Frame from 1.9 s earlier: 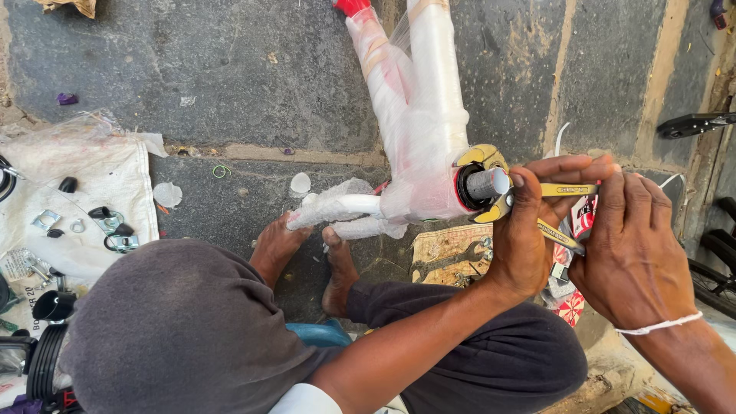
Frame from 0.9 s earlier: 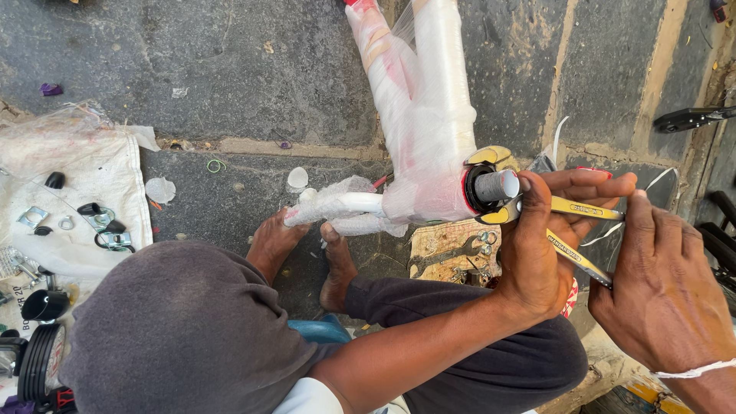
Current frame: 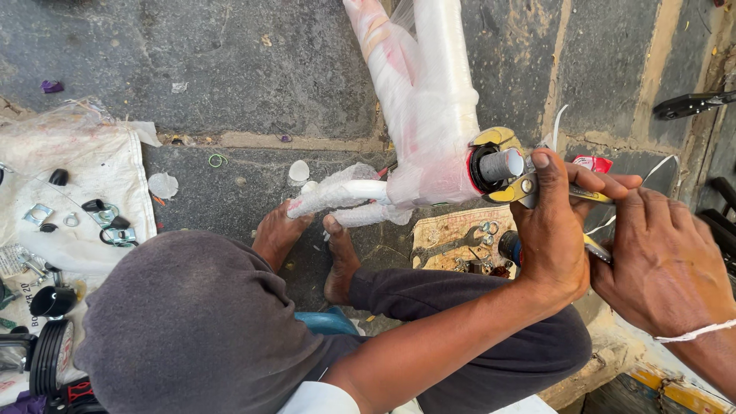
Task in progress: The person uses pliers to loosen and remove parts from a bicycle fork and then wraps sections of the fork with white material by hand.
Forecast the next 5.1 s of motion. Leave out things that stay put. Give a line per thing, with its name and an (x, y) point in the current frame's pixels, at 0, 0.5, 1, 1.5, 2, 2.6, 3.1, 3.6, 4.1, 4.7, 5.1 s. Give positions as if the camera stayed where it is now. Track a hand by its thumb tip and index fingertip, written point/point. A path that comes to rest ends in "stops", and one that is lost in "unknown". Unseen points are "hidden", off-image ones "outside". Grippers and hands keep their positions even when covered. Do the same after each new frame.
silver groove-joint pliers: (529, 189) (526, 186) (524, 180) (522, 182) (528, 183) (529, 183) (524, 183) (520, 182) (519, 185) (517, 175) (515, 180)
left hand: (536, 154)/(586, 189) (530, 159)/(576, 171) (535, 154)/(577, 146) (539, 161)/(575, 148) (535, 156)/(576, 147) (542, 159)/(575, 156) (544, 159)/(574, 166) (540, 159)/(563, 157) (526, 138)/(562, 181) (524, 143)/(562, 180) (523, 148)/(563, 174)
right hand: (597, 253)/(633, 192) (578, 209)/(588, 160) (568, 184)/(579, 129) (569, 172)/(580, 117) (575, 192)/(585, 134) (565, 192)/(573, 142) (566, 202)/(579, 152) (560, 182)/(570, 136) (567, 183)/(584, 146) (567, 188)/(577, 148) (564, 195)/(568, 156)

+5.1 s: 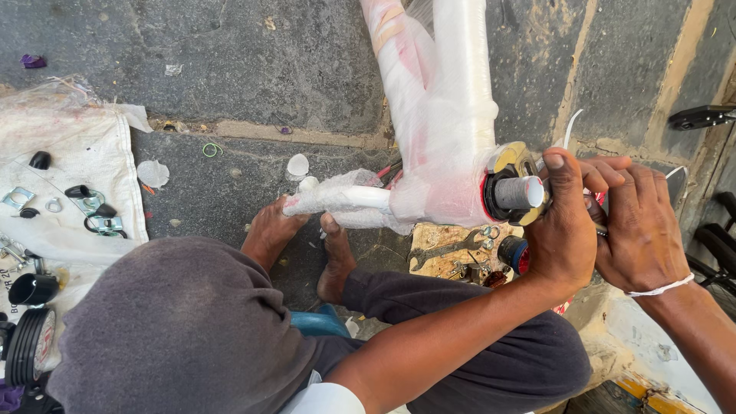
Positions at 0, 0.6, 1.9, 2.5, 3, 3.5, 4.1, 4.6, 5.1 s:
silver groove-joint pliers: (538, 193) (548, 188) (532, 183) (694, 298) (548, 161) (369, 191) stops
white-wrapped bicycle frame with fork: (442, 178) (442, 178) (442, 178) (528, 150) (504, 121) (418, 94) (474, 88) (476, 116) (471, 141)
left hand: (552, 161)/(592, 192) (556, 164)/(584, 194) (552, 166)/(571, 206) (493, 198)/(472, 162) (444, 197)/(416, 148) (329, 119)/(326, 154) (396, 109)/(378, 148) (367, 132)/(358, 160) (353, 137)/(349, 167)
right hand: (586, 210)/(596, 170) (571, 217)/(581, 162) (556, 247)/(579, 218) outside (545, 221)/(525, 229) (360, 195)/(370, 176) (384, 168)/(376, 179) (384, 161)/(377, 162) (381, 169)/(377, 165)

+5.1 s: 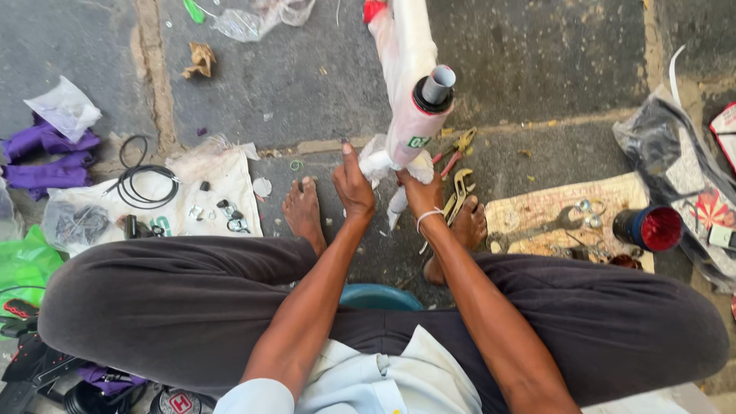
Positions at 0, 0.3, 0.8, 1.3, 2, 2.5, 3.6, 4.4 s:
silver groove-joint pliers: (453, 205) (453, 205) (453, 205) (453, 205) (453, 205) (453, 205) (455, 193) (496, 159)
white-wrapped bicycle frame with fork: (415, 117) (414, 110) (414, 110) (414, 112) (408, 97) (401, 105) (421, 102) (421, 102)
left hand: (345, 145)/(363, 170) (343, 137)/(353, 146) (344, 77)/(332, 86) (354, 193)/(344, 146) (367, 177)/(355, 162) (354, 187)/(347, 156) (339, 136)/(331, 108) (348, 269)/(336, 227)
right hand: (400, 168)/(403, 166) (389, 183)/(403, 168) (414, 195)/(416, 190) (409, 206)/(414, 183) (396, 185)/(401, 176) (429, 184)/(443, 182) (433, 209)/(463, 207) (500, 161)/(487, 154)

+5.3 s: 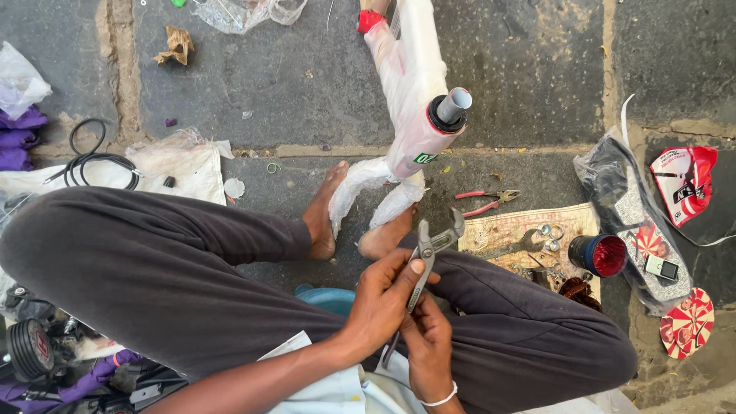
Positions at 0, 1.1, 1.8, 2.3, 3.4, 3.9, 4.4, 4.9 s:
silver groove-joint pliers: (419, 276) (470, 263) (464, 232) (447, 191) (436, 172) (425, 188) (455, 191) (447, 188)
left hand: (418, 266)/(424, 275) (390, 191)/(369, 159) (449, 211)/(466, 231) (440, 178)/(454, 197) (461, 162)/(448, 212) (471, 163)/(444, 202) (472, 187)/(473, 229) (451, 163)/(475, 202)
right hand: (399, 314)/(394, 301) (458, 304)/(445, 283) (428, 338)/(420, 326) (475, 284)/(433, 279) unknown

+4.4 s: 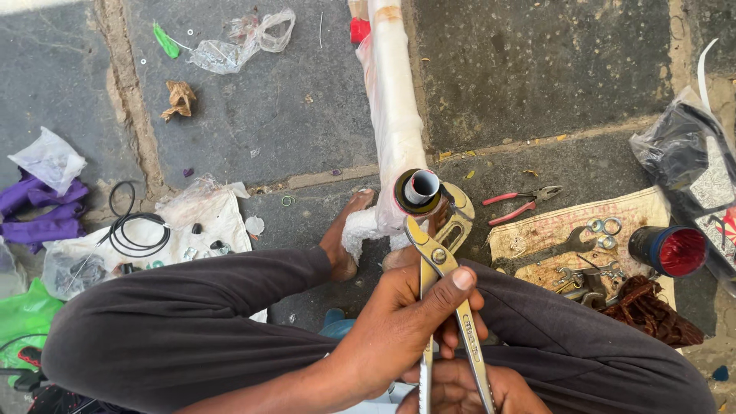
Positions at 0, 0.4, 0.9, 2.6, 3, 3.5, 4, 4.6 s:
silver groove-joint pliers: (443, 276) (439, 261) (445, 268) (429, 254) (412, 250) (419, 291) (464, 333) (490, 328)
left hand: (463, 271)/(474, 311) (435, 241)/(474, 279) (454, 237)/(487, 271) (486, 248)/(435, 281) (479, 260)/(419, 285) (448, 285)/(445, 320) (408, 281)/(408, 281) (367, 239)/(348, 191)

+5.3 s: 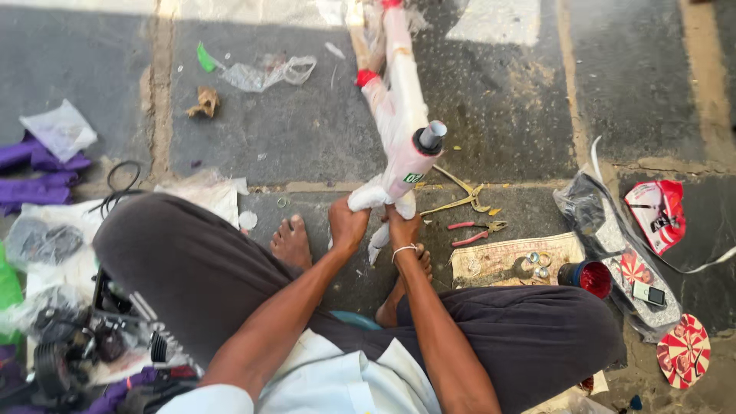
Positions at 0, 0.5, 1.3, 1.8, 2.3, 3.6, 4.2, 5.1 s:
white-wrapped bicycle frame with fork: (408, 155) (414, 132) (414, 132) (415, 133) (426, 119) (421, 123) (419, 120) (420, 126)
left hand: (372, 200)/(371, 195) (374, 197)/(373, 190) (373, 202)/(372, 203) (374, 204)/(372, 207) (369, 267)/(357, 276) (393, 192)/(389, 193) (394, 196)/(391, 193) (382, 192)/(372, 179)
right hand: (389, 206)/(388, 212) (428, 182)/(443, 159) (397, 137)/(411, 135) (400, 138)/(420, 127) (413, 127)/(431, 120) (405, 127)/(423, 120) stops

